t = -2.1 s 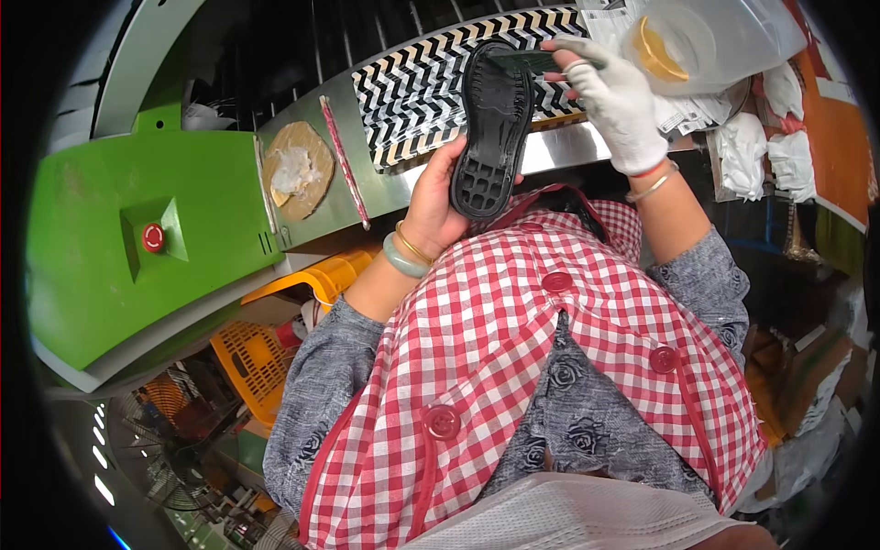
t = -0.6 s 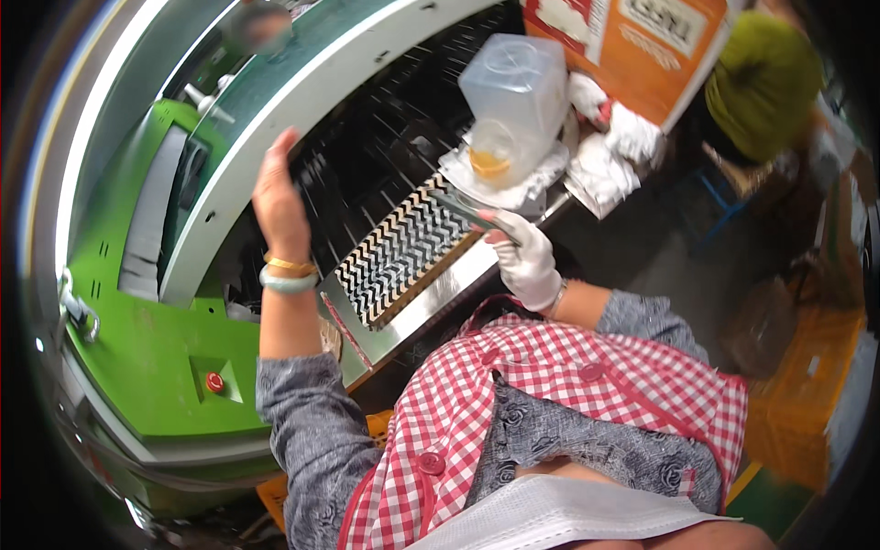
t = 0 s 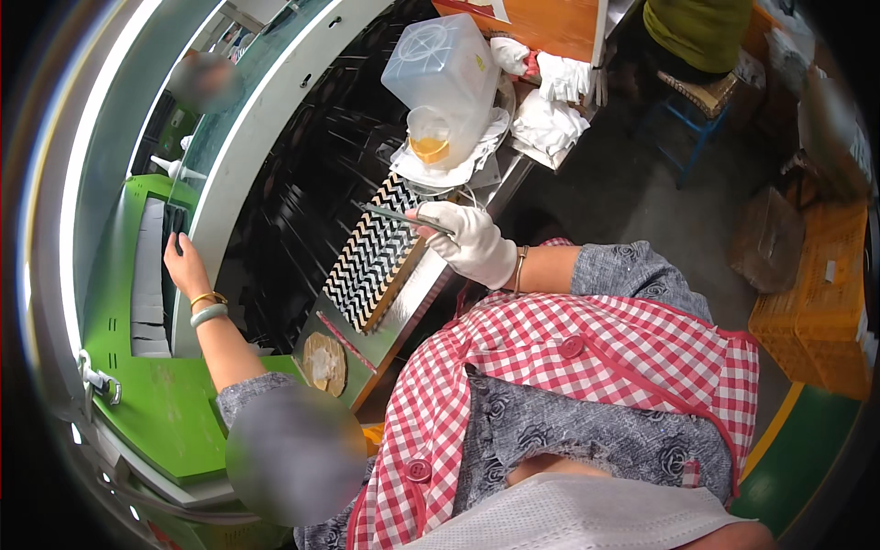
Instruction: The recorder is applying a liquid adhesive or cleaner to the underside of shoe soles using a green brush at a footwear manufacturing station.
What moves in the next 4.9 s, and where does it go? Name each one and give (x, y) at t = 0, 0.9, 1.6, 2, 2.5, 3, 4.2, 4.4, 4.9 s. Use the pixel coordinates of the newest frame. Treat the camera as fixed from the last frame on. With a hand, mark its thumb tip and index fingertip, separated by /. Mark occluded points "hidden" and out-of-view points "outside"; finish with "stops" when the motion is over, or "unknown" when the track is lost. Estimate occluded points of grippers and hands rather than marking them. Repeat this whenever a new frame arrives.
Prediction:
green brush: (406, 217) (402, 219) (365, 257) (375, 259) (360, 255) (477, 229) (460, 244) (384, 270) (308, 318)
black shoe sole: (175, 224) (201, 242) (213, 250) (226, 251) (227, 242) (177, 275) (351, 346) (337, 338) (314, 331)
left hand: (181, 233)/(172, 234) (218, 249)/(206, 255) (231, 267)/(220, 262) (244, 261)/(234, 257) (238, 255)/(229, 251) (195, 303)/(189, 274) (331, 357)/(349, 330) (305, 352)/(334, 323) (278, 347)/(300, 312)
right hand: (422, 236)/(413, 217) (423, 231)/(423, 210) (376, 263)/(379, 242) (387, 266)/(389, 240) (366, 259)/(375, 228) (478, 217)/(495, 204) (474, 231)/(477, 228) (405, 237)/(402, 243) (309, 278)/(315, 282)

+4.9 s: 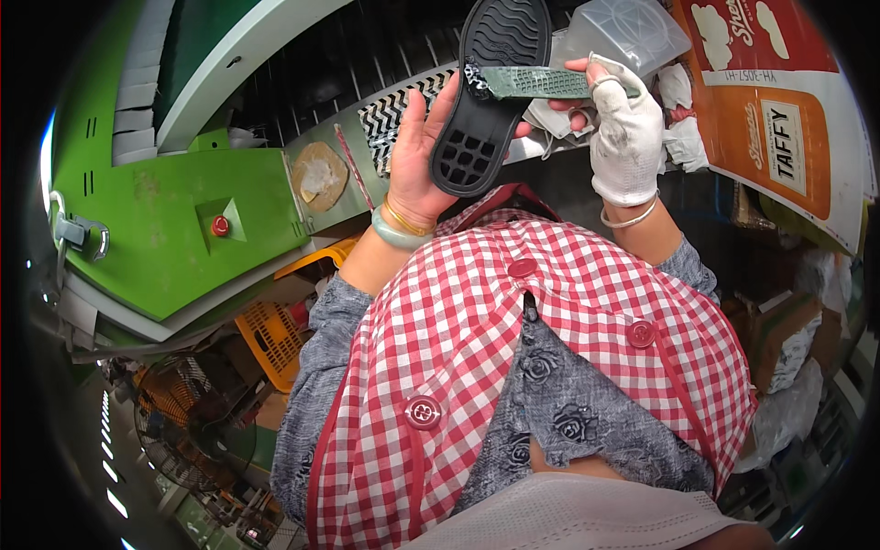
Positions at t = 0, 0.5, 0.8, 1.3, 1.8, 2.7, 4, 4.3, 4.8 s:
green brush: (539, 82) (543, 110) (512, 120) (497, 119) (469, 126) (574, 81) (481, 91) (486, 82) (530, 31)
black shoe sole: (490, 94) (502, 62) (486, 67) (505, 125) (508, 161) (436, 84) (432, 86) (433, 88) (446, 92)
left hand: (409, 93)/(476, 68) (424, 60)/(488, 42) (403, 59)/(478, 44) (445, 62)/(513, 86) (462, 76)/(514, 117) (457, 115)/(452, 86) (481, 68)/(409, 33) (470, 69)/(404, 39) (490, 64)/(434, 29)
right hand: (606, 67)/(574, 64) (596, 97)/(574, 92) (568, 95)/(544, 90) (523, 71)/(506, 84) (469, 77)/(463, 86) (591, 71)/(587, 70) (564, 66)/(518, 67) (560, 59)/(521, 60) (607, 23)/(569, 15)

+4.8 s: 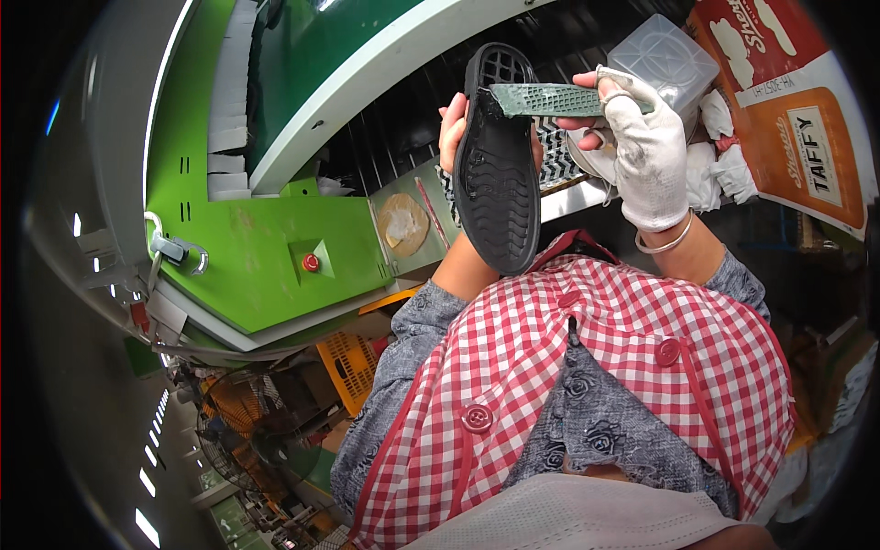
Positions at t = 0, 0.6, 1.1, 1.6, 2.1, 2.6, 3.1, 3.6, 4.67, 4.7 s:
green brush: (553, 100) (532, 163) (540, 196) (536, 164) (554, 171) (593, 117) (560, 131) (564, 168) (556, 153) (549, 155)
black shoe sole: (498, 158) (499, 157) (526, 159) (548, 189) (553, 203) (514, 152) (526, 161) (528, 150) (535, 125) (527, 125)
left hand: (532, 129)/(479, 110) (545, 160)/(477, 105) (559, 169)/(521, 104) (591, 229)/(584, 167) (577, 250)/(592, 199) (505, 157)/(535, 144) (472, 168)/(545, 176) (478, 156)/(543, 157) (488, 128)/(542, 138) (484, 128)/(537, 138)
right hand: (611, 81)/(583, 78) (589, 127)/(560, 132) (586, 157)/(561, 164) (555, 109)/(545, 125) (566, 115)/(563, 134) (636, 81)/(613, 96) (604, 104)/(582, 107) (597, 139)/(579, 147) (579, 168)/(577, 144) (571, 177)/(572, 153)

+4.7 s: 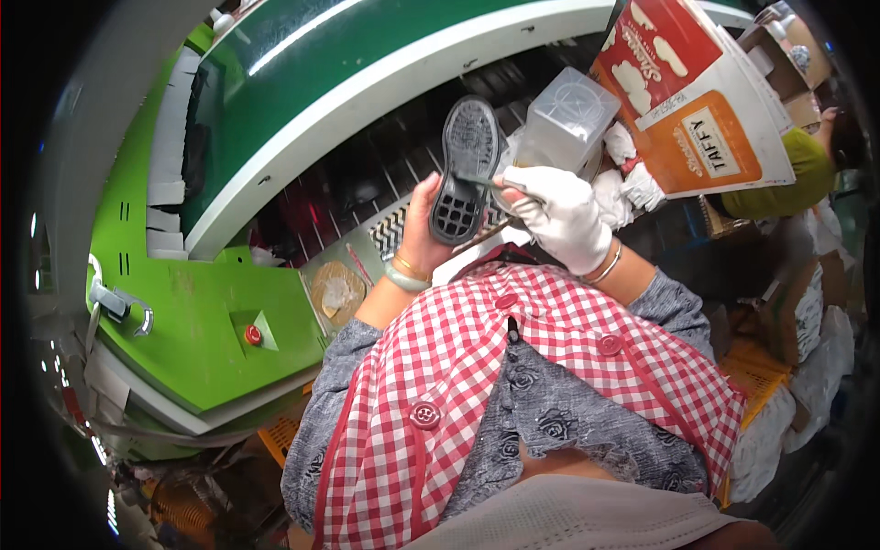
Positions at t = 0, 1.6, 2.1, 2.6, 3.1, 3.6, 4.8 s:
green brush: (488, 183) (570, 161) (548, 174) (542, 171) (513, 165) (506, 162) (501, 196)
black shoe sole: hidden (259, 98) (460, 202) (449, 219) (449, 194) (466, 175) (492, 184)
left hand: (428, 177)/(474, 182) (255, 106)/(269, 103) (448, 221)/(463, 199) (435, 223)/(450, 208) (402, 200)/(449, 188) (410, 179)/(464, 165) (435, 159)/(489, 172)
right hand: (509, 197)/(507, 179) (594, 158)/(588, 154) (559, 168)/(562, 164) (556, 168)/(556, 164) (554, 141)/(538, 145) (538, 139)/(524, 142) (521, 162)/(509, 172)

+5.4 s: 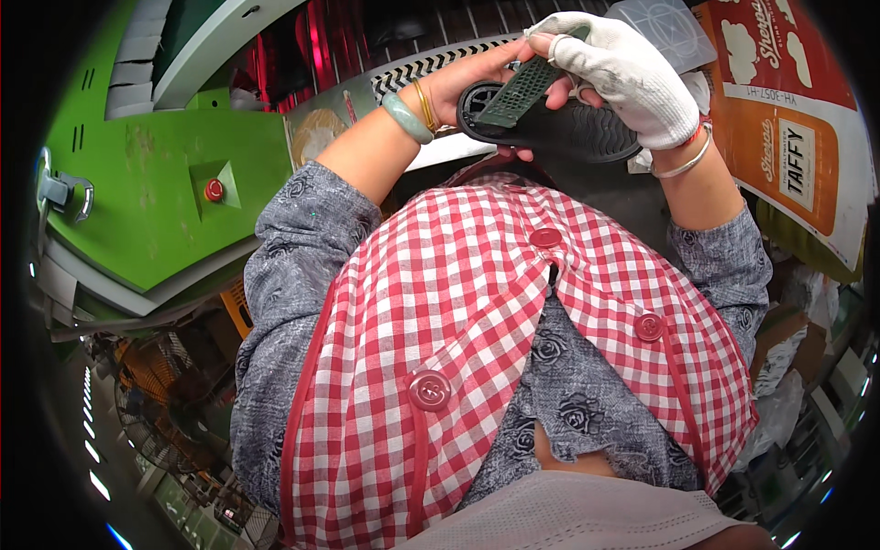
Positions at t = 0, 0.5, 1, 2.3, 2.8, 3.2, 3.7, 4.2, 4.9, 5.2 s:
green brush: (525, 88) (558, 118) (613, 74) (555, 9) (568, 8) outside (577, 34) (549, 70) (537, 40) (540, 39)
black shoe sole: (550, 126) (513, 117) (475, 56) (476, 8) (485, 10) (504, 16) (501, 25) (511, 33) (542, 82) (534, 100)
left hand: (521, 38)/(559, 85) (516, 51)/(542, 107) (492, 92)/(490, 59) (540, 10)/outside (544, 12)/outside (552, 12)/outside (571, 55)/outside (585, 49)/outside (584, 144)/(604, 85) (566, 170)/(589, 111)
right hand: (543, 33)/(530, 48) (593, 81)/(580, 92) (630, 71)/(630, 67) (660, 16)/(610, 0) (650, 16)/(613, 1) (692, 15)/outside (667, 31)/(624, 19) (635, 58)/(601, 44) outside/(572, 7) outside

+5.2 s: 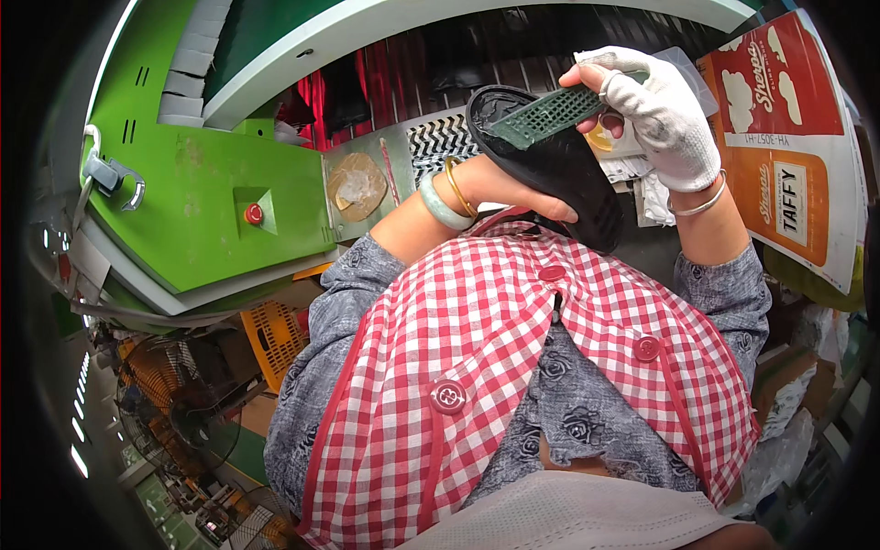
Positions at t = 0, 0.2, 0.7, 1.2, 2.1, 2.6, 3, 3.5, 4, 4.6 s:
green brush: (553, 114) (561, 121) (585, 136) (643, 110) (591, 129) (651, 58) (626, 107) (724, 83) (670, 94) (661, 114)
black shoe sole: (547, 162) (546, 164) (552, 159) (554, 100) (567, 84) (581, 93) (565, 88) outside stops
black shoe sole: hidden hidden hidden hidden hidden hidden hidden hidden outside (190, 90)
left hand: (572, 220)/(591, 170) (563, 222)/(587, 175) (549, 215)/(581, 173) (540, 107)/(569, 109) (512, 70)/(570, 99) (518, 80)/(576, 114) (520, 86)/(562, 110) outside outside (201, 66)/(189, 80)
right hand: (594, 65)/(574, 77) (599, 76)/(579, 84) (619, 95)/(603, 106) (698, 102)/(672, 99) (638, 118)/(614, 119) (678, 107)/(673, 78) (657, 140)/(654, 119) (746, 159)/(752, 129) (667, 138)/(689, 122) (649, 153)/(667, 140)

